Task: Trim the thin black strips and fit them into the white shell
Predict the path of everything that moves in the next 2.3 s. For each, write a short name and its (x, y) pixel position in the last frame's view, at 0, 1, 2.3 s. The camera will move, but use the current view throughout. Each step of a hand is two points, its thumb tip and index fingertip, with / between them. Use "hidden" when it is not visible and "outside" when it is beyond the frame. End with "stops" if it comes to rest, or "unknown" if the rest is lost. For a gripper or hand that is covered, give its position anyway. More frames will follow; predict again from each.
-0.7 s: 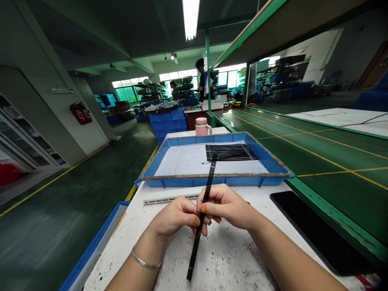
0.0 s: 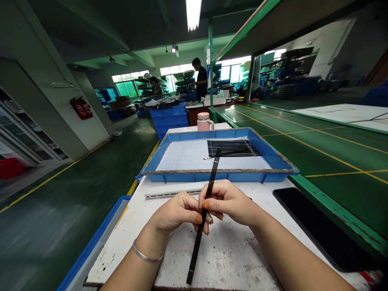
thin black strip: (204, 214) (164, 175) (156, 174)
left hand: (208, 220)/(209, 227) (168, 171)/(164, 172) (165, 172)/(161, 166)
right hand: (200, 202)/(200, 208) (193, 200)/(192, 211) (196, 196)/(196, 205)

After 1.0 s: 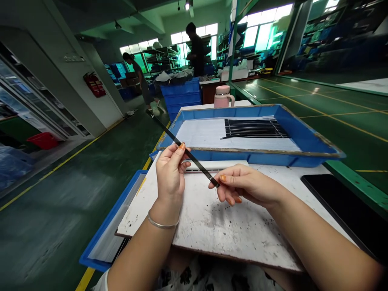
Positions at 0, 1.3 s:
thin black strip: (183, 149) (175, 146)
left hand: (188, 144)/(182, 146) (186, 144)/(180, 138)
right hand: (215, 176)/(212, 188) (218, 172)/(217, 181)

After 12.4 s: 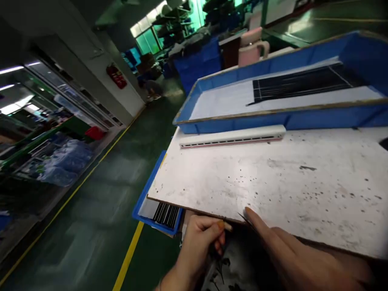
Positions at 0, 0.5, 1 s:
left hand: (227, 220)/(232, 234) (230, 218)/(226, 239) (234, 220)/(224, 242)
right hand: (279, 256)/(252, 216) (259, 250)/(236, 211) (267, 260)/(237, 213)

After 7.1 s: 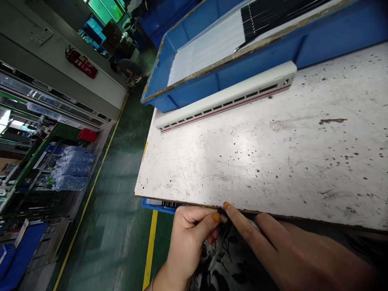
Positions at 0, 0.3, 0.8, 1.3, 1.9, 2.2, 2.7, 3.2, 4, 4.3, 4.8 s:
thin black strip: (206, 255) (205, 254) (206, 256) (206, 256) (205, 257) (205, 258) (205, 259) (203, 262) (206, 258) (206, 260) (205, 263)
right hand: (254, 237)/(231, 204) (256, 241)/(229, 206) (251, 245)/(228, 207) (254, 239)/(228, 204) (252, 232)/(229, 201) (255, 234)/(229, 202) (253, 234)/(229, 201) (254, 242)/(228, 200) (254, 236)/(229, 202) (251, 232)/(230, 200) (255, 237)/(230, 200)

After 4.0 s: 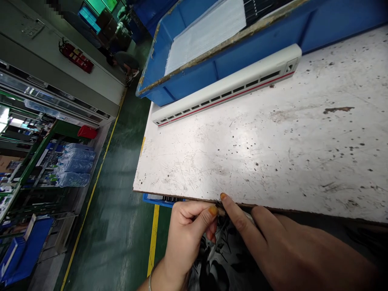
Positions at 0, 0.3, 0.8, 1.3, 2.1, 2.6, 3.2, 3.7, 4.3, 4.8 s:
thin black strip: (203, 251) (202, 253) (202, 255) (203, 255) (196, 262) (204, 272) (205, 262) (205, 258) stops
left hand: (218, 203)/(214, 237) (218, 203)/(213, 238) (217, 203)/(214, 238) (218, 204)/(214, 237) (212, 204)/(214, 235) (226, 213)/(229, 228) (222, 205)/(209, 234) (221, 204)/(204, 235) stops
right hand: (251, 229)/(227, 196) (248, 226)/(228, 194) (252, 230)/(227, 194) (253, 230)/(229, 196) (264, 239)/(228, 196) (266, 239)/(227, 197) (257, 233)/(227, 198) (251, 232)/(227, 199) (247, 229)/(228, 195) (248, 226)/(228, 194)

